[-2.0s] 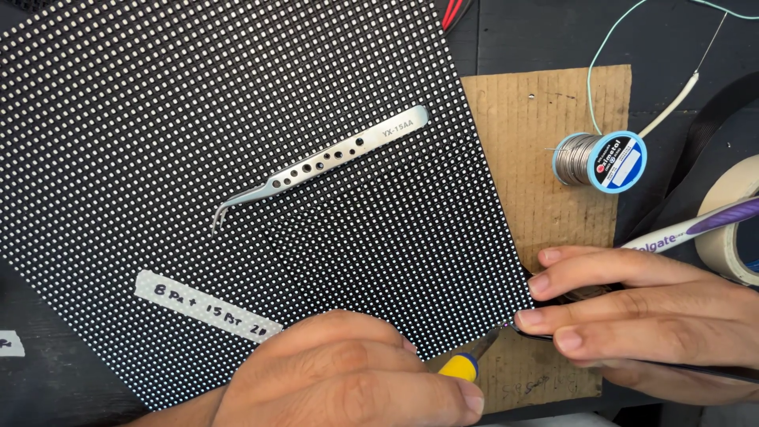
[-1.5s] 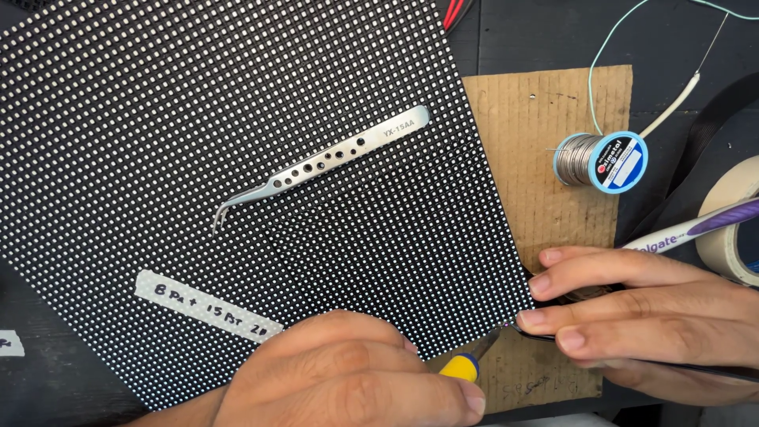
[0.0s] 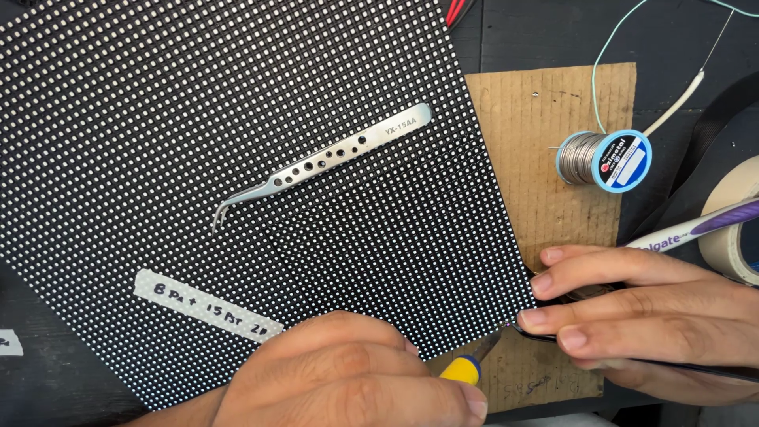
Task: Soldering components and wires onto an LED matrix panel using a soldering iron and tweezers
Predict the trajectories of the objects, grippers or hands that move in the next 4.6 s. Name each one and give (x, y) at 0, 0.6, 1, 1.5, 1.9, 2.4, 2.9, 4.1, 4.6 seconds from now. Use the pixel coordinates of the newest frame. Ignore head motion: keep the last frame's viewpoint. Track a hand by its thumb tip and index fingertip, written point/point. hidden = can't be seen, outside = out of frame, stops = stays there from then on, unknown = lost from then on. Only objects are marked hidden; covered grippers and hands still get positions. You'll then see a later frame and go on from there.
left hand: outside/(468, 403) outside/(468, 403) outside/(466, 397) outside/(467, 400) outside/(469, 400) outside/(470, 401) outside/(476, 396) (426, 426)/(477, 394) outside/(478, 400)

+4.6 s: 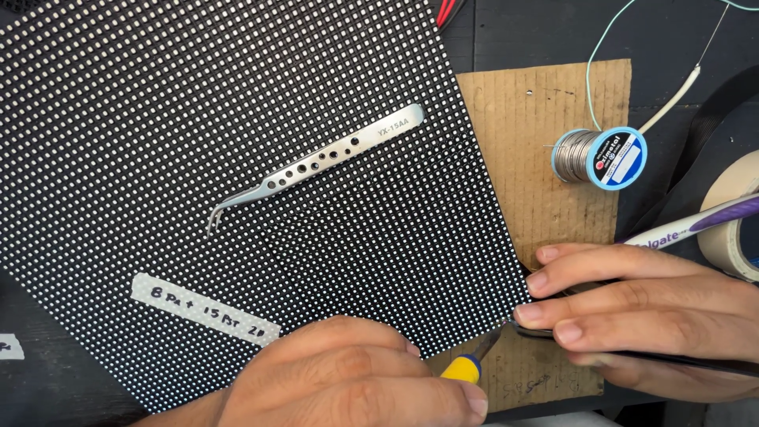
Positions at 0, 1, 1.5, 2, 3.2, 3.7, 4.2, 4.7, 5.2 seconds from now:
black curved tweezers: (642, 355) (711, 390) (664, 361) (662, 353) (656, 346) (652, 349) (650, 355) stops
right hand: (593, 366)/(563, 337) (625, 377)/(629, 373) (596, 369)/(595, 340) (572, 352)/(570, 319) (561, 347)/(559, 315) (564, 346)/(558, 315) (562, 346)/(556, 316) (563, 352)/(560, 320) (563, 353)/(562, 319)

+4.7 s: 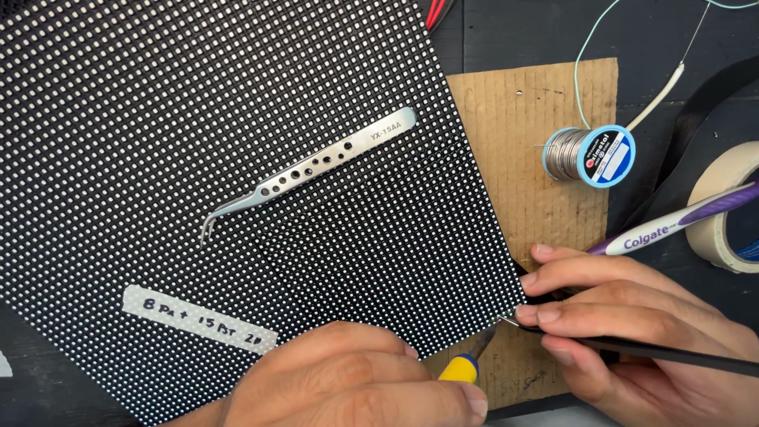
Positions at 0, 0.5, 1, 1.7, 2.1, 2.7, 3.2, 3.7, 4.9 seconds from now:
right hand: (556, 346)/(553, 315) (556, 346)/(555, 314) (555, 347)/(552, 314) (557, 343)/(550, 313) (557, 347)/(553, 316) (553, 348)/(542, 321) (560, 342)/(548, 315) (556, 341)/(538, 315) (547, 336)/(534, 317)

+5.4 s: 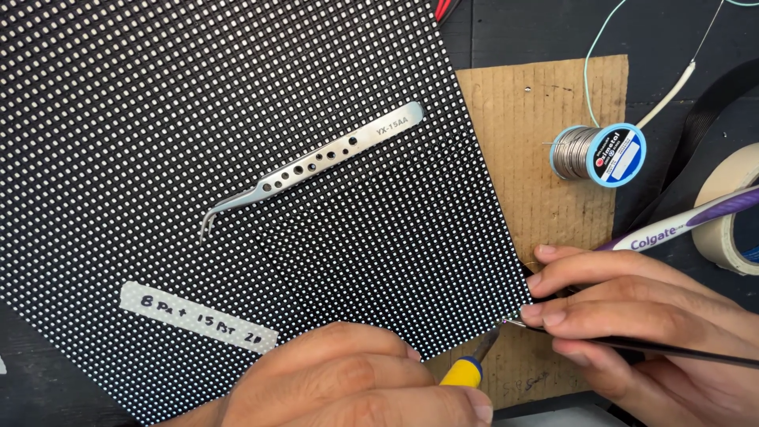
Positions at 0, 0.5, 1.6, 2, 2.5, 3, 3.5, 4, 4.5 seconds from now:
black curved tweezers: (642, 345) (640, 344) (645, 342) (645, 342) (648, 343) (647, 342) (645, 352) (643, 357) (643, 363)

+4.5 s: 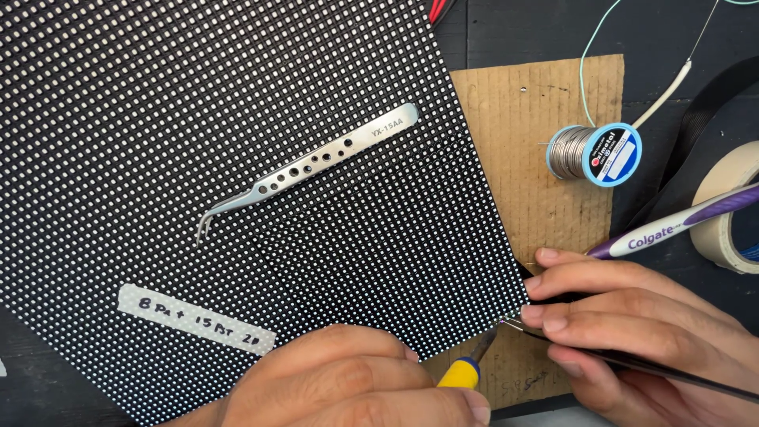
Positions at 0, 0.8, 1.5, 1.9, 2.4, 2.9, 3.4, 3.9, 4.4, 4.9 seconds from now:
black curved tweezers: (638, 363) (638, 363) (637, 361) (638, 359) (637, 356) (636, 356) (639, 347) stops
right hand: (561, 355)/(547, 326) (564, 352)/(549, 328) (562, 352)/(549, 327) (562, 350)/(547, 322) (563, 350)/(549, 323) (564, 351)/(549, 323) (567, 347)/(555, 314) (563, 345)/(553, 312) (562, 341)/(552, 312) (564, 339)/(555, 310)

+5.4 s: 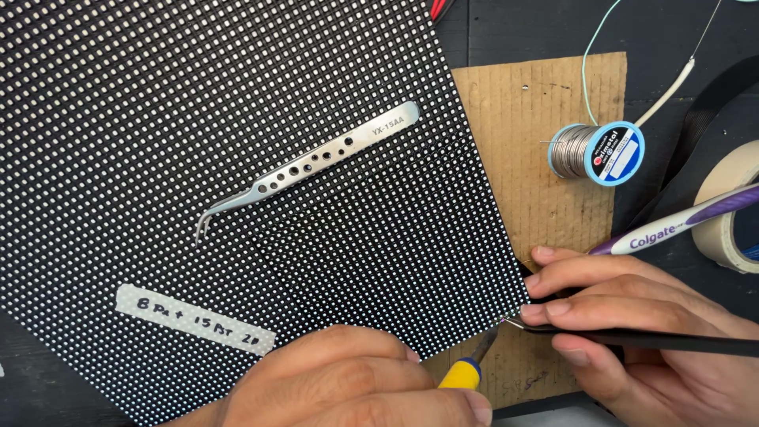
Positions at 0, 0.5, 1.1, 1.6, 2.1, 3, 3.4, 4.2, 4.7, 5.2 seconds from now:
left hand: outside/(472, 401) outside/(467, 398) outside/(470, 400) outside/(474, 396) (417, 426)/(475, 394) (415, 424)/(472, 393) (419, 421)/(476, 390) outside/(476, 395) outside/(472, 388) outside/(472, 388)

